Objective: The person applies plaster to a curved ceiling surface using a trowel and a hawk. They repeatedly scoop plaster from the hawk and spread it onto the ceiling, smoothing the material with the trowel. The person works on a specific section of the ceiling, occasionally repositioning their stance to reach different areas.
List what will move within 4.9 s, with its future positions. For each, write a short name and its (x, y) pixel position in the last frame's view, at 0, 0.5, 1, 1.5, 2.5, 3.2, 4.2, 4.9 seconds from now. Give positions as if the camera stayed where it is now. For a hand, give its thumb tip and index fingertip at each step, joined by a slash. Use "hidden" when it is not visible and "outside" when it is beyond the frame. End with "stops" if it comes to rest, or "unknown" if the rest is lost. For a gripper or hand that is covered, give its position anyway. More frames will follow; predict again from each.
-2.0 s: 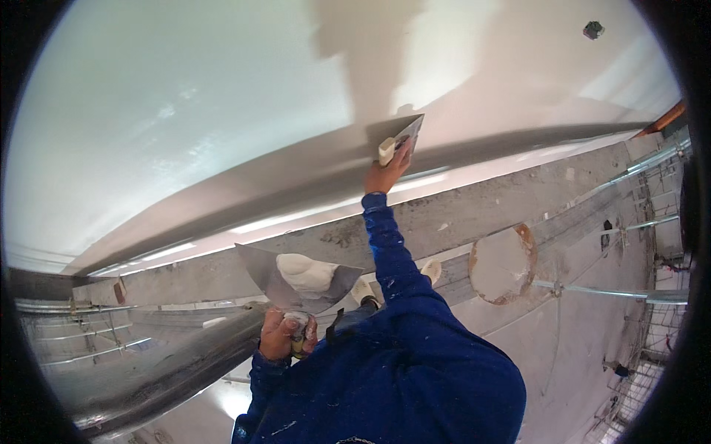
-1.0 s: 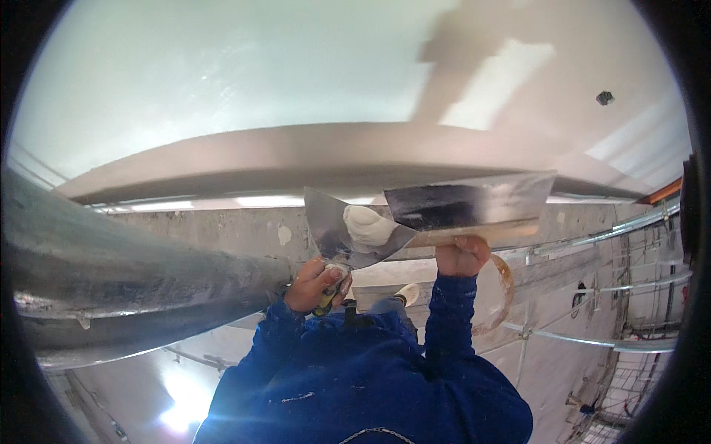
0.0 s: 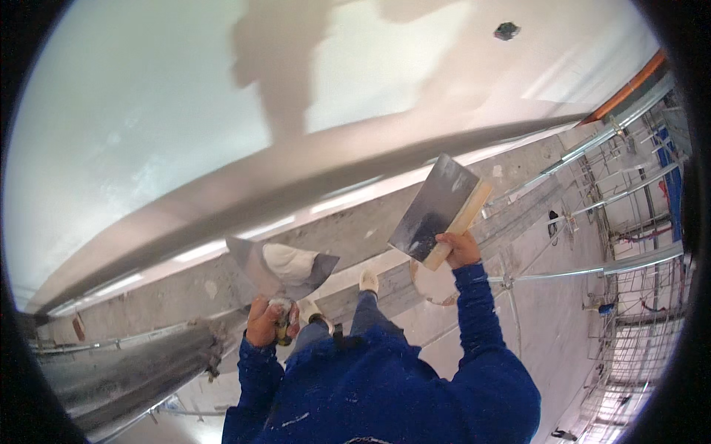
wide rectangular trowel with wooden grip: (440, 211) (482, 136) (466, 116) (361, 128) (367, 194) (433, 204) (486, 150) (429, 131)
putty knife with yellow-black handle: (281, 280) (320, 255) (299, 263) (243, 281) (250, 281) (353, 217) (370, 224) (322, 221)
left hand: (274, 304)/(290, 316) (325, 278)/(321, 265) (305, 286)/(305, 273) (243, 311)/(260, 316) (250, 310)/(264, 326) (358, 250)/(361, 260) (361, 239)/(369, 213) (330, 242)/(323, 236)
right hand: (443, 237)/(441, 230) (465, 152)/(475, 146) (447, 133)/(469, 116) (343, 156)/(369, 131) (358, 245)/(357, 205) (435, 236)/(429, 218) (476, 165)/(477, 165) (425, 149)/(436, 133)

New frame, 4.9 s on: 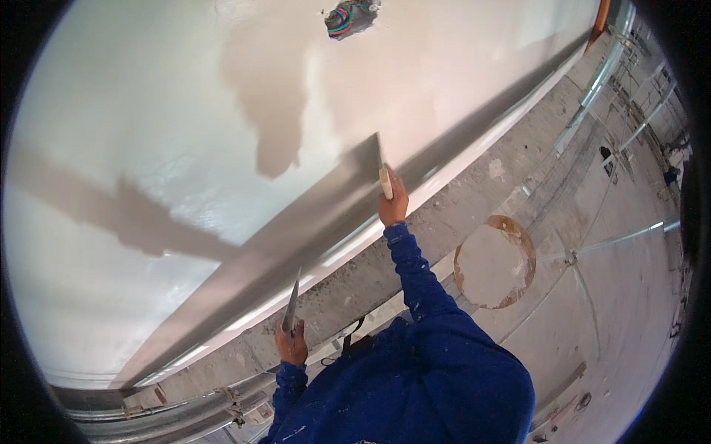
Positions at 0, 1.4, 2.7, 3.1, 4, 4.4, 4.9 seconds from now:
wide rectangular trowel with wooden grip: (383, 170) (454, 111) (449, 138) (418, 147) (393, 272) (403, 322) (371, 301)
putty knife with yellow-black handle: (292, 306) (297, 321) (276, 338) (268, 342) (274, 348) (309, 333) (293, 295)
left hand: (302, 325)/(297, 319) (291, 343)/(311, 338) (269, 357)/(288, 356) (262, 361)/(280, 364) (267, 366)/(281, 375) (302, 358)/(314, 362) (295, 316)/(291, 300)
right hand: (387, 192)/(391, 170) (445, 142)/(454, 121) (443, 163)/(450, 144) (410, 170)/(421, 144) (386, 305)/(392, 293) (384, 353)/(387, 325) (389, 312)/(385, 299)

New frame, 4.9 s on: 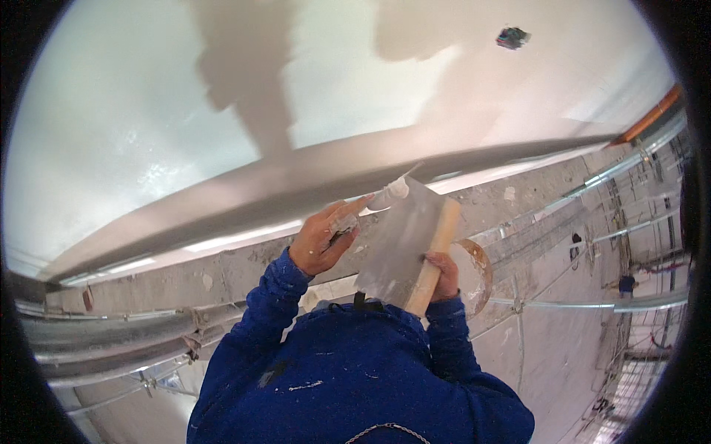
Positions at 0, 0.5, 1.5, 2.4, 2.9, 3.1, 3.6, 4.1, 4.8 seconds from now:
wide rectangular trowel with wooden grip: (409, 246) (431, 220) (496, 106) (215, 150) (320, 199) (363, 221) (407, 236) (469, 194) (488, 96)
putty knife with yellow-black handle: (367, 208) (366, 208) (298, 241) (184, 294) (233, 267) (262, 261) (347, 245) (352, 226) (276, 264)
left hand: (355, 231)/(363, 211) (335, 219)/(356, 193) (296, 262)/(293, 240) (199, 304)/(204, 304) (231, 294)/(244, 308) (250, 290)/(265, 304) (333, 276)/(344, 279) (340, 246)/(357, 248) (268, 292)/(282, 288)
right hand: (427, 259)/(420, 249) (445, 237)/(437, 223) (475, 125)/(495, 108) (203, 182)/(224, 148) (326, 241)/(332, 219) (353, 258)/(357, 227) (405, 247)/(393, 226) (466, 212)/(468, 201) (468, 117)/(493, 95)

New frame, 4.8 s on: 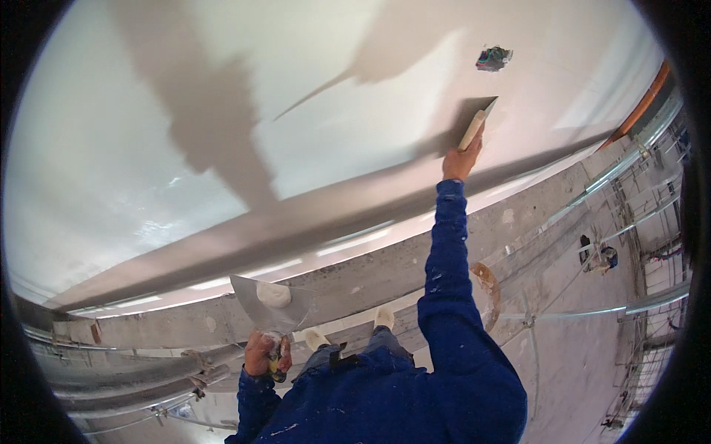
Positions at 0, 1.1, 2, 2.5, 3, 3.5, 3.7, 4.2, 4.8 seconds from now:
wide rectangular trowel with wooden grip: (478, 123) (201, 261) (381, 269) (511, 148) (467, 138) (305, 176) (240, 202) (242, 256) (333, 289)
putty knife with yellow-black handle: (272, 311) (198, 352) (233, 317) (287, 299) (251, 318) (213, 333) (204, 337) (205, 338) (246, 286)
left hand: (265, 338)/(279, 333) (190, 377)/(212, 372) (230, 343)/(245, 330) (285, 325)/(294, 309) (249, 345)/(264, 339) (209, 358)/(221, 345) (199, 364)/(213, 349) (206, 364)/(221, 372) (261, 318)/(258, 303)
right hand: (459, 148)/(484, 122) (215, 289)/(207, 261) (379, 307)/(385, 284) (495, 164)/(507, 156) (447, 163)/(472, 136) (295, 203)/(314, 180) (235, 227)/(246, 201) (256, 288)/(257, 276) (348, 308)/(341, 288)

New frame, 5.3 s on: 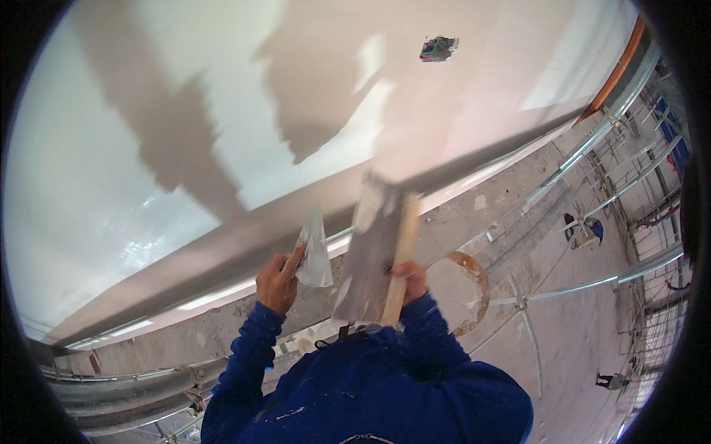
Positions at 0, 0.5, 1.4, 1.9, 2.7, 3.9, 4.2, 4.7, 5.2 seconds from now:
wide rectangular trowel with wooden grip: (378, 252) (477, 119) (334, 122) (156, 210) (282, 291) (488, 85) (475, 82) (409, 80) (290, 113)
putty knife with yellow-black handle: (311, 251) (298, 268) (221, 313) (186, 342) (207, 330) (318, 273) (305, 279) (264, 296) (223, 334)
left hand: (290, 272)/(299, 245) (294, 293)/(292, 266) (229, 333)/(219, 314) (201, 357)/(197, 349) (202, 360)/(228, 368) (311, 303)/(313, 271) (301, 309)/(301, 277) (262, 323)/(259, 293) (228, 352)/(217, 330)
right hand: (393, 268)/(384, 256) (467, 135)/(472, 128) (320, 160)/(342, 119) (164, 241)/(161, 205) (289, 319)/(270, 291) (477, 108)/(484, 98) (462, 105)/(477, 82) (398, 112)/(420, 78) (282, 152)/(300, 109)

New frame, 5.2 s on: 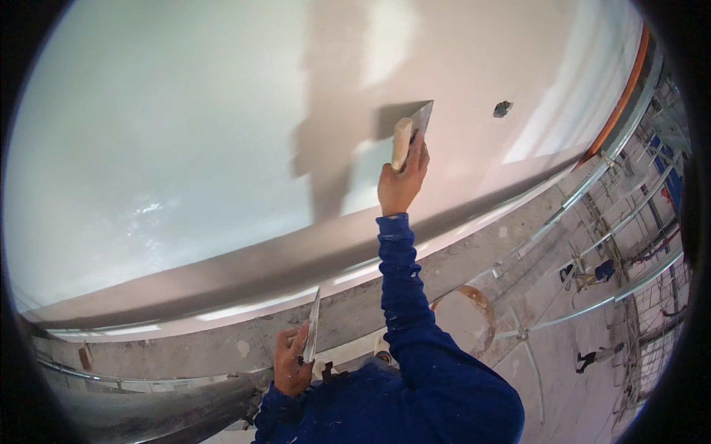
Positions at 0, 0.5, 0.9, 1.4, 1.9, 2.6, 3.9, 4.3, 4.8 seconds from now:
wide rectangular trowel with wooden grip: (411, 135) (241, 184) (355, 245) (392, 295) (493, 194) (488, 133) (340, 241) (429, 272) (514, 169)
putty knife with yellow-black handle: (311, 331) (252, 338) (276, 339) (321, 312) (353, 291) (329, 297) (280, 342) (352, 307) (374, 278)
left hand: (309, 352)/(309, 325) (268, 368)/(266, 361) (281, 369)/(290, 355) (321, 349)/(326, 334) (362, 320)/(356, 307) (338, 325)/(340, 320) (288, 376)/(298, 372) (358, 342)/(358, 330) (388, 305)/(380, 292)
right hand: (394, 165)/(422, 134) (236, 225)/(255, 178) (367, 279)/(366, 260) (397, 313)/(388, 290) (488, 209)/(489, 206) (473, 158)/(493, 134) (354, 283)/(353, 272) (418, 295)/(408, 274) (508, 187)/(515, 175)

